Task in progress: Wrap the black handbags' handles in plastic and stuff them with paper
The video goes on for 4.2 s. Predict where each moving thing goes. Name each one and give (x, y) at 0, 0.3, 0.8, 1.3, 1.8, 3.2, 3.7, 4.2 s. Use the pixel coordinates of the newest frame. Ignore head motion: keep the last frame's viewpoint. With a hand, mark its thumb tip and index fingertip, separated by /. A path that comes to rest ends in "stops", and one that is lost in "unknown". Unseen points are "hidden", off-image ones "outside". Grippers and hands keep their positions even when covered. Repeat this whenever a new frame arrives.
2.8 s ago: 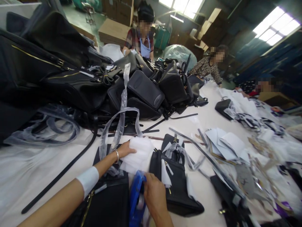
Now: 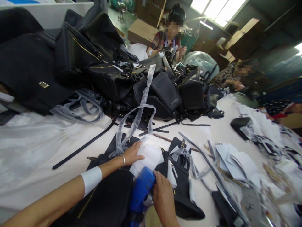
white wrapping sheet: hidden hidden hidden hidden (158, 173) hidden (178, 180) hidden
black handbag with gold zippers: (105, 195) (105, 195) (98, 196) (110, 178) stops
black handbag with wrapped fittings: (181, 184) (181, 184) (181, 184) (181, 184) (181, 184) hidden (174, 179) hidden
left hand: (148, 157)/(148, 142) (119, 155)/(122, 148) (100, 162)/(102, 157) (146, 155)/(152, 147) (156, 158)/(163, 148) (160, 161)/(166, 158) (162, 162)/(165, 160) (165, 162)/(167, 154)
right hand: (165, 185)/(161, 172) (153, 186)/(149, 175) (160, 161)/(163, 153) (163, 160)/(164, 157) (165, 178)/(162, 171) unknown

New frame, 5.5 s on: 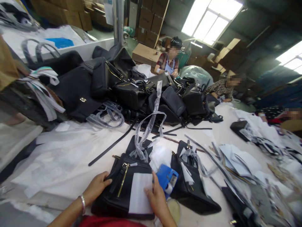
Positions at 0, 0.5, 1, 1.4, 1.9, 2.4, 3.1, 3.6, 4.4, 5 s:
white wrapping sheet: (141, 193) (143, 180) (129, 176) (126, 166) (116, 172) (120, 170) (122, 173) (120, 172) (123, 172) (122, 171)
left hand: (119, 177)/(116, 181) (125, 183)/(125, 177) (125, 172)/(125, 168) (123, 169)/(124, 168) (118, 167)/(122, 157) (129, 171)/(134, 167) (128, 173)/(133, 169) (125, 164)/(132, 165) (131, 166)/(135, 167) (130, 162)/(136, 163)
right hand: (153, 187)/(158, 170) (154, 172)/(153, 167) (143, 182)/(138, 179) (132, 172)/(132, 162) (126, 178)/(125, 163) (130, 171)/(138, 155) (137, 157)/(135, 159) (134, 169)/(132, 171) (135, 168)/(134, 169) (136, 160)/(134, 162)

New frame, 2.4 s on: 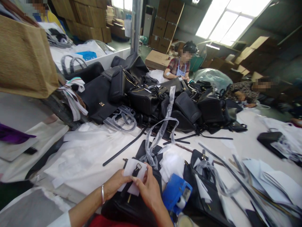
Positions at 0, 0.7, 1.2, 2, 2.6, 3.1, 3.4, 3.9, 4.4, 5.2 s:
white wrapping sheet: (133, 175) (134, 178) (132, 177) (136, 177) (135, 176) (136, 177) (137, 176) (138, 175) (138, 171) (147, 174)
left hand: (141, 178)/(146, 173) (140, 179)/(145, 175) (138, 170)/(144, 171) (143, 172)/(147, 174) (143, 168)/(148, 169) (145, 170)/(149, 168) (144, 170)/(149, 172) (147, 171)/(148, 178) (147, 169)/(149, 171) (144, 180)/(152, 177)
right hand: (143, 177)/(150, 161) (149, 164)/(147, 165) (146, 176)/(144, 178) (147, 175)/(146, 175) (148, 166)/(146, 168) (148, 165)/(145, 166) (152, 169)/(147, 167) (149, 166)/(147, 173) (150, 167)/(149, 171) (155, 176)/(153, 176)

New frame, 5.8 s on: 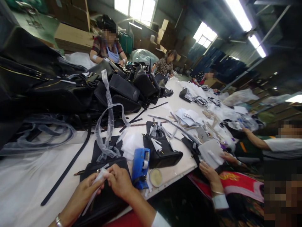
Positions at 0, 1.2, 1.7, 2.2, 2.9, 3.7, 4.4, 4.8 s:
white wrapping sheet: (98, 183) (100, 185) (102, 192) (100, 191) (99, 190) (98, 191) (95, 194) (97, 191)
left hand: (111, 175)/(111, 178) (110, 183)/(110, 184) (111, 193)/(111, 193) (110, 189)/(109, 193) stops
right hand: (115, 172)/(114, 172) (133, 186)/(129, 173) (127, 183)/(125, 177) (157, 178)/(154, 181) (144, 178)/(153, 168) (151, 179)/(150, 184) (152, 183)/(151, 189) (153, 188)/(152, 191)

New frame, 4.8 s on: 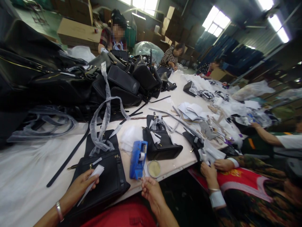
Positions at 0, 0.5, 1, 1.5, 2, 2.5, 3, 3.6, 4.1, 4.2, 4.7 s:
white wrapping sheet: (94, 177) (91, 178) (88, 178) (88, 177) (85, 178) (79, 182) (73, 183) (82, 178) (82, 179) (83, 179) (77, 182)
left hand: (105, 174)/(105, 178) (103, 174)/(103, 179) (101, 171)/(102, 176) (99, 170)/(101, 174) (98, 169)/(101, 174) (97, 171)/(100, 173) (89, 170)/(93, 173) (92, 166)/(99, 163) (93, 169)/(99, 159) (87, 171)/(97, 168) (76, 178)/(89, 180)
right hand: (148, 178)/(148, 180) (145, 183)/(146, 185) (142, 182)/(145, 186) (143, 181)/(145, 188) (144, 186)/(144, 194) (101, 170)/(95, 172) (100, 165)/(95, 156) (101, 161)/(103, 167) (94, 163)/(98, 167) (96, 162)/(100, 167) (90, 176)/(94, 174)

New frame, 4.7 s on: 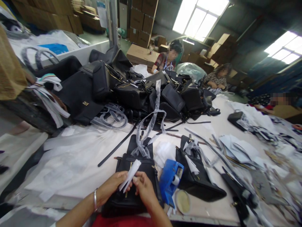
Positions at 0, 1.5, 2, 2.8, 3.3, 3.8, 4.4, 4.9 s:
white wrapping sheet: (131, 175) (128, 170) (127, 170) (128, 173) (131, 175) (131, 177) (125, 176) (126, 178)
left hand: (135, 172)/(139, 178) (139, 175)/(138, 179) (138, 175)/(136, 178) (138, 173)/(137, 179) (140, 177)/(138, 182) (139, 177)/(138, 181) (135, 168)/(136, 176) (138, 169)/(135, 182)
right hand: (140, 175)/(139, 174) (182, 199)/(179, 203) (182, 209)/(180, 215) (178, 213)/(174, 215) (142, 179)/(136, 180) (142, 179)/(142, 164) (136, 172)/(135, 164) (147, 169)/(143, 161)

